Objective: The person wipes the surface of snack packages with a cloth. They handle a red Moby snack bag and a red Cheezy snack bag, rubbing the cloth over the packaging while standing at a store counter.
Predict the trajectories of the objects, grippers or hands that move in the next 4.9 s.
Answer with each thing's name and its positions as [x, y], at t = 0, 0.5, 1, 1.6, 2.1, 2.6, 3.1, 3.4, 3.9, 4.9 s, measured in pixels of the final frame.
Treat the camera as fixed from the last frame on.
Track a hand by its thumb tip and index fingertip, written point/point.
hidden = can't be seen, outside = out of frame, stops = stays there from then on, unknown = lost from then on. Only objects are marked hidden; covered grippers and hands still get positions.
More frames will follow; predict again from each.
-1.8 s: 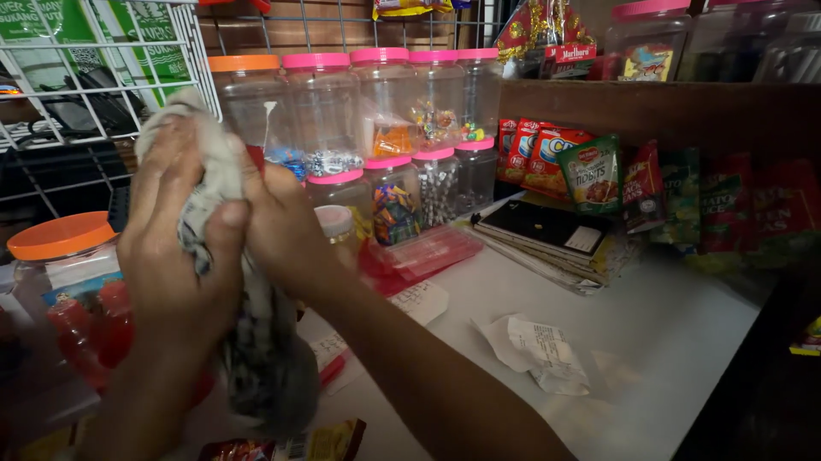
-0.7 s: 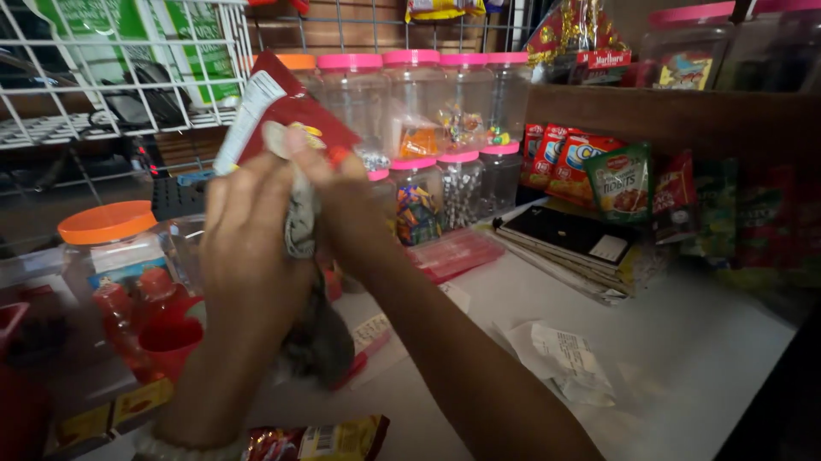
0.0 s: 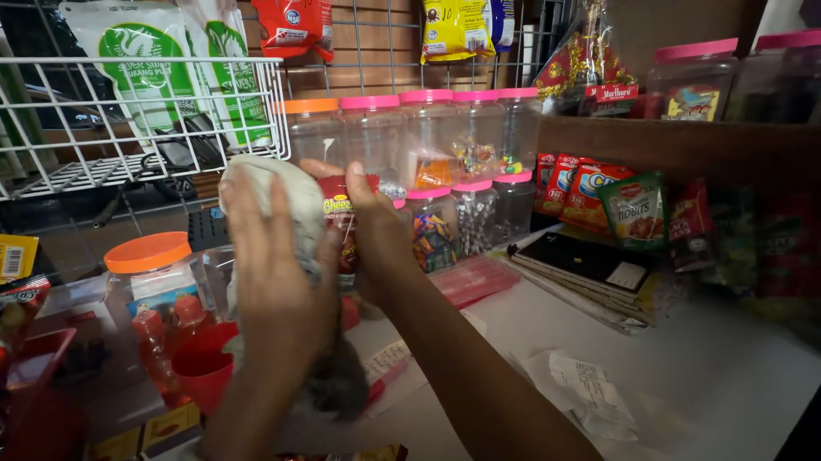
red Cheezy snack bag: [333, 218] [316, 223] [301, 221] [327, 198] [302, 227] [295, 226] [306, 234] [328, 212] [313, 208] [306, 219]
pale cloth with black pattern: [301, 269] [297, 295] [272, 342] [326, 328] [317, 298] [305, 300] [291, 320] [312, 311] [320, 301] [313, 313]
left hand: [335, 229]/[273, 177] [306, 225]/[276, 172] [269, 223]/[275, 199] [320, 258]/[325, 209] [349, 243]/[329, 200] [343, 247]/[325, 193] [276, 210]/[252, 178] [308, 231]/[270, 180] [332, 230]/[314, 183] [342, 246]/[310, 188]
right hand: [359, 162]/[307, 165] [337, 166]/[287, 159] [365, 145]/[310, 147] [359, 170]/[337, 190] [358, 169]/[308, 162] [349, 164]/[287, 181] [301, 197]/[305, 180] [355, 160]/[363, 160] [343, 166]/[324, 179] [347, 161]/[292, 155]

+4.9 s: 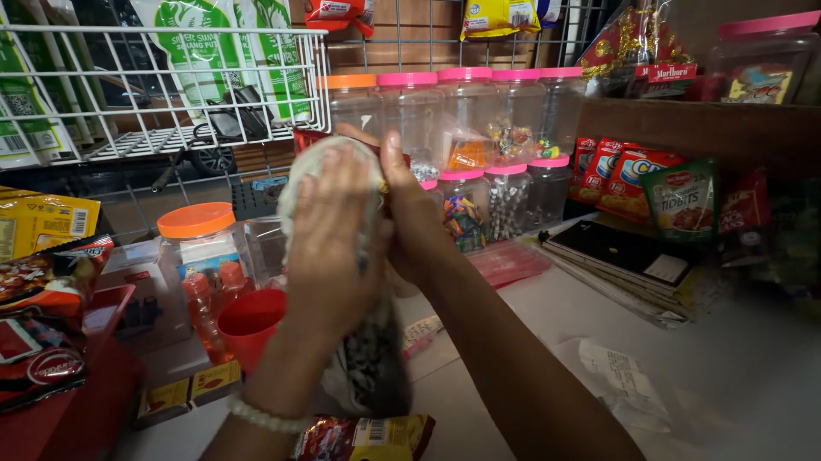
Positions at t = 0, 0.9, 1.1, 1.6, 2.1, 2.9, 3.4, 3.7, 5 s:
red Cheezy snack bag: [353, 192] [354, 207] [363, 197] [369, 195] [364, 149] [341, 206] [347, 185] [376, 165] [362, 219]
pale cloth with black pattern: [359, 282] [340, 285] [362, 274] [333, 305] [352, 291] [343, 293] [345, 314] [336, 316] [346, 298]
left hand: [388, 219]/[360, 161] [342, 191]/[309, 134] [386, 213]/[363, 156] [358, 219]/[346, 191] [340, 210]/[329, 174] [324, 178]/[295, 126] [333, 185]/[289, 149] [350, 195]/[344, 169] [358, 193]/[312, 144]
right hand: [396, 135]/[341, 129] [380, 135]/[321, 163] [391, 139]/[338, 135] [438, 123]/[380, 135] [351, 151]/[380, 111] [336, 178]/[314, 177] [378, 141]/[358, 160] [432, 113]/[398, 115] [355, 162]/[320, 170]

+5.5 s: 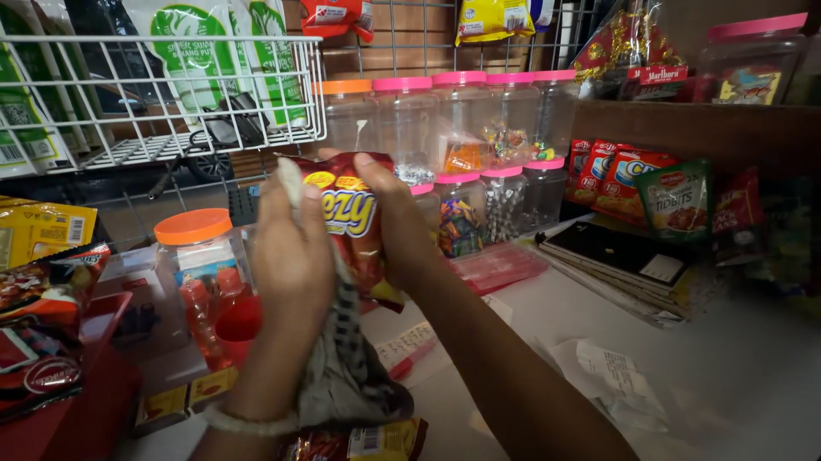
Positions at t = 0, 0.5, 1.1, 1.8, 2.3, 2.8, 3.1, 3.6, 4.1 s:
red Cheezy snack bag: [349, 224] [352, 218] [347, 228] [386, 210] [387, 205] [374, 207] [398, 206] [389, 209] [388, 215]
pale cloth with black pattern: [340, 320] [349, 319] [335, 327] [358, 268] [357, 256] [351, 265] [375, 250] [364, 253] [372, 251]
left hand: [309, 191]/[281, 166] [339, 200]/[308, 165] [293, 184]/[300, 178] [373, 218]/[346, 150] [366, 216]/[327, 143] [343, 204]/[311, 158] [378, 227]/[360, 170] [357, 214]/[341, 165] [363, 216]/[369, 172]
right hand: [363, 154]/[321, 153] [368, 160]/[341, 175] [313, 239]/[316, 200] [363, 193]/[376, 151] [367, 172]/[370, 159] [382, 147]/[364, 170] [397, 158]/[384, 171] [398, 149]/[383, 171] [396, 145]/[368, 177]

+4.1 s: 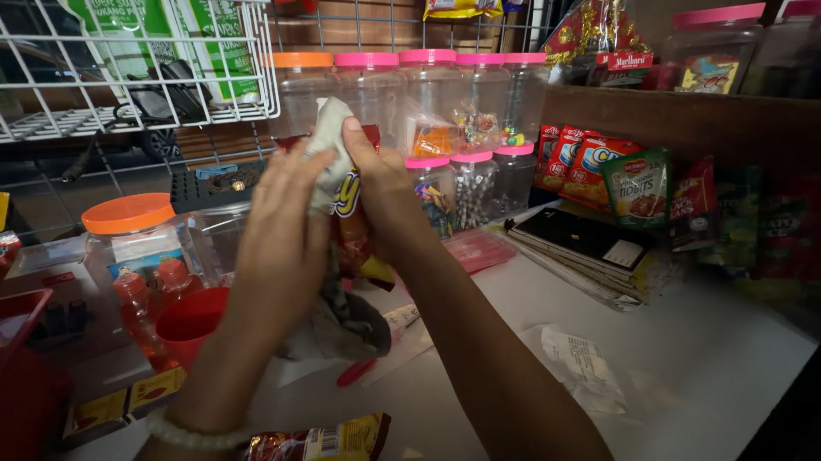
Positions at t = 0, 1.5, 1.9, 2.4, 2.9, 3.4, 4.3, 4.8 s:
red Cheezy snack bag: [346, 202] [364, 179] [370, 198] [373, 193] [381, 191] [379, 189] [530, 156] [541, 159]
pale cloth with black pattern: [327, 243] [364, 219] [357, 237] [364, 237] [375, 240] [376, 238] [514, 206] [537, 181]
left hand: [316, 203]/[322, 153] [373, 191]/[372, 133] [358, 196]/[363, 149] [364, 200]/[373, 152] [369, 203]/[376, 156] [375, 204]/[381, 156] [524, 138]/[538, 99] [541, 139]/[543, 103]
right hand: [353, 123]/[323, 159] [406, 102]/[359, 125] [393, 116]/[354, 144] [405, 113]/[365, 140] [413, 111]/[372, 139] [407, 111]/[370, 145] [571, 82]/[522, 110] [585, 93]/[535, 116]

